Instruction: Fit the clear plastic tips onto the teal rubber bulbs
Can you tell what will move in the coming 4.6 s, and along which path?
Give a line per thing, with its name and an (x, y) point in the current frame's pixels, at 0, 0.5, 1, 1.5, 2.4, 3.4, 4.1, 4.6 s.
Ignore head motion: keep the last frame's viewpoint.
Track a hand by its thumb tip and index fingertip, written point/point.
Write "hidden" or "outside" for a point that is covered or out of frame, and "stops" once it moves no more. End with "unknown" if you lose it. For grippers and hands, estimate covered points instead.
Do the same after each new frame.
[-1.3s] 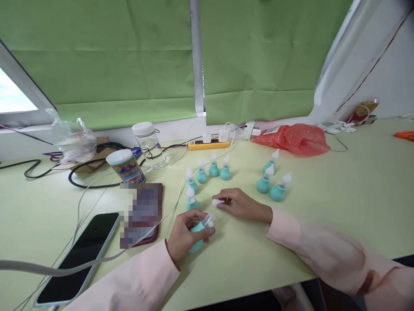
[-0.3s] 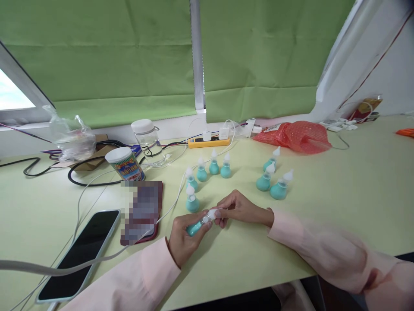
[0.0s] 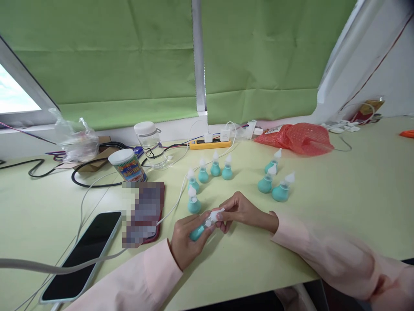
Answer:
teal rubber bulb: (198, 232) (238, 181) (243, 171) stops
teal rubber bulb: (194, 206) (194, 206) (194, 206) (194, 206) (234, 212) (235, 212) (236, 209) (235, 208)
white pointed nozzle tip: (219, 213) (246, 165) (248, 158) stops
white pointed nozzle tip: (192, 192) (192, 192) (192, 192) (193, 192) (215, 213) (209, 210) (213, 207) (215, 208)
clear plastic collar: (211, 220) (242, 173) (246, 164) stops
clear plastic collar: (193, 199) (193, 199) (193, 199) (194, 199) (222, 213) (220, 210) (222, 206) (223, 206)
left hand: (213, 227)/(217, 215) (209, 226)/(213, 214) (197, 216)/(199, 207) (196, 208)/(190, 188) (218, 198)/(217, 206) (209, 192)/(210, 201) (214, 211)/(218, 205) (219, 212)/(217, 206)
right hand: (220, 218)/(215, 223) (243, 163)/(248, 174) (245, 158)/(247, 155) (233, 188)/(230, 179) (225, 217)/(228, 215) (225, 218)/(230, 218) (224, 213)/(229, 214) (224, 213)/(231, 214)

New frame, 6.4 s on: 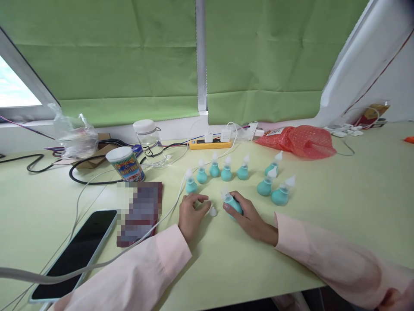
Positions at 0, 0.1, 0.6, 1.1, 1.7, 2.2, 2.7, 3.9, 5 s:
teal rubber bulb: (235, 206) (235, 206) (234, 212) (231, 222) (230, 225) (235, 198) (232, 184) stops
teal rubber bulb: (191, 187) (191, 187) (191, 187) (191, 187) (191, 187) (191, 187) (191, 187) (226, 212) (238, 210)
white pointed nozzle tip: (189, 174) (189, 174) (189, 174) (189, 174) (189, 174) (189, 174) (189, 174) (216, 197) (199, 190)
clear plastic collar: (226, 197) (226, 196) (219, 204) (216, 216) (217, 221) (201, 198) (204, 202) hidden (205, 200)
clear plastic collar: (190, 180) (190, 180) (190, 180) (190, 180) (190, 180) (190, 180) (190, 180) (220, 203) (220, 202)
left hand: (208, 202)/(209, 200) (208, 203)/(210, 199) (203, 198)/(209, 196) (219, 211)/(217, 221) (216, 208)/(211, 227) (203, 195)/(202, 198) (207, 206)/(210, 197) (221, 226)/(227, 199) (197, 185)/(201, 192)
right hand: (227, 204)/(228, 205) (226, 205)/(228, 206) (223, 214)/(222, 212) (221, 227)/(220, 222) (222, 230)/(221, 226) (232, 203)/(229, 195) (231, 187)/(232, 183) (228, 237)/(231, 208) (229, 214)/(228, 201)

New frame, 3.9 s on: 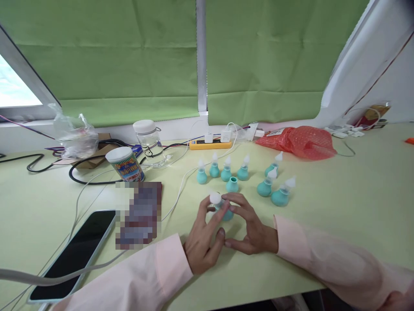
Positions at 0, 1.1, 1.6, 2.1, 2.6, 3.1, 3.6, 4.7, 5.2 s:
teal rubber bulb: (226, 213) (238, 212) (235, 208) (232, 219) stops
white pointed nozzle tip: (215, 198) (198, 191) (198, 193) (197, 195) stops
clear plastic collar: (220, 205) (220, 203) (225, 197) (219, 206) (222, 205) (222, 205) (221, 209) (222, 210) (223, 207)
left hand: (220, 227)/(226, 200) (197, 186)/(201, 193) (196, 202)/(203, 193) (220, 212)/(216, 211) (217, 209)/(222, 209) (216, 212)/(220, 211) (214, 214)/(218, 218) (219, 215)/(217, 216) (219, 215)/(220, 217)
right hand: (227, 238)/(231, 210) (228, 216)/(228, 203) (231, 205)/(226, 193) (226, 213)/(219, 205) (227, 212)/(221, 207) (226, 213)/(223, 206) (225, 221)/(221, 209) (224, 219)/(220, 207) (226, 217)/(221, 205)

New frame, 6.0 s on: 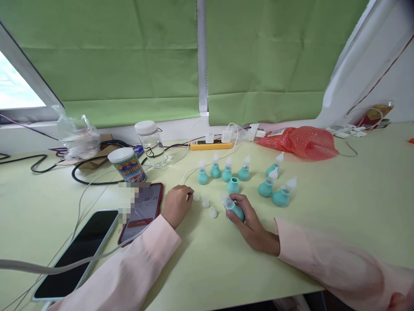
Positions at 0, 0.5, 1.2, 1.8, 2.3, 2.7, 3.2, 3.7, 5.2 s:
teal rubber bulb: (236, 212) (233, 224) (237, 234) (228, 200) stops
teal rubber bulb: (226, 175) (226, 175) (226, 175) (226, 175) (226, 175) (227, 173) (232, 218) (227, 236) (230, 224)
white pointed nozzle tip: (229, 161) (229, 161) (229, 161) (229, 161) (229, 161) (229, 159) (213, 214) (198, 210) (194, 203)
clear plastic collar: (228, 202) (218, 218) (212, 218) (205, 203) (203, 212) (215, 219) stops
clear plastic collar: (228, 167) (228, 167) (228, 167) (228, 167) (228, 167) (228, 166) (222, 215) (215, 235) (219, 212)
left hand: (189, 195)/(195, 196) (207, 203)/(207, 200) (211, 202)/(204, 222) (203, 196)/(201, 215) (205, 212)/(197, 216) (208, 217)/(198, 208) (206, 216)/(206, 226) (200, 196)/(197, 221) (216, 218)/(217, 223)
right hand: (229, 211)/(227, 201) (218, 229)/(221, 220) (224, 241)/(223, 231) (229, 199)/(226, 194) (230, 177)/(226, 164) (223, 174)/(223, 160) (229, 226)/(215, 228) (223, 244)/(210, 246) (222, 225)/(220, 210)

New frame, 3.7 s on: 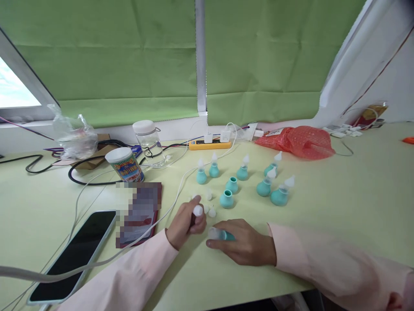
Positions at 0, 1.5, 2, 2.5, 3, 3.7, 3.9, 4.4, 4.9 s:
teal rubber bulb: (227, 236) (230, 223) (230, 224) (232, 225) (225, 233) (240, 215) (247, 191) (230, 165) (219, 181)
white pointed nozzle tip: (198, 210) (194, 202) stops
clear plastic collar: (215, 234) (219, 212) (218, 213) (214, 218) (208, 229) (201, 214) (202, 210) hidden hidden
left hand: (200, 196)/(197, 220) (216, 218)/(217, 222) (210, 221)/(211, 227) (204, 206)/(201, 217) (217, 222)/(207, 240) (209, 207)/(203, 221) (208, 212)/(207, 208) (201, 210)/(207, 201) (202, 206)/(206, 199)
right hand: (223, 243)/(210, 246) (222, 224)/(219, 210) (223, 222)/(221, 207) (220, 229)/(217, 217) (213, 240)/(214, 229) (233, 222)/(229, 215) (242, 193)/(240, 186) (229, 166)/(228, 157) (217, 180)/(217, 175)

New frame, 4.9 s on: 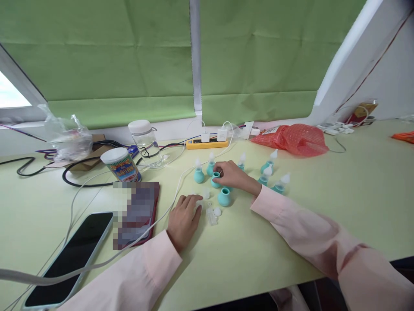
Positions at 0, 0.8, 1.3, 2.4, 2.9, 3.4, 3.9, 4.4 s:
teal rubber bulb: (240, 168) (236, 167) (234, 166) (200, 227) (196, 214) (206, 229) (207, 230) (190, 213)
white pointed nozzle tip: (243, 157) hidden hidden (212, 196) (214, 195) stops
clear plastic collar: (241, 162) hidden hidden (206, 219) (206, 204) (216, 221) (227, 206) (213, 211)
left hand: (199, 206)/(203, 199) (201, 207)/(204, 200) (200, 207)/(201, 202) (215, 225)/(211, 231) (208, 210)/(206, 216) (219, 229)/(218, 229) (217, 230)/(217, 226) (200, 208)/(200, 198)
right hand: (214, 179)/(214, 175) (224, 160)/(223, 145) (236, 161)/(231, 153) (213, 195)/(219, 209) (212, 192)/(210, 190) (211, 219)/(222, 225) (215, 198)/(228, 209) (210, 229)/(209, 217)

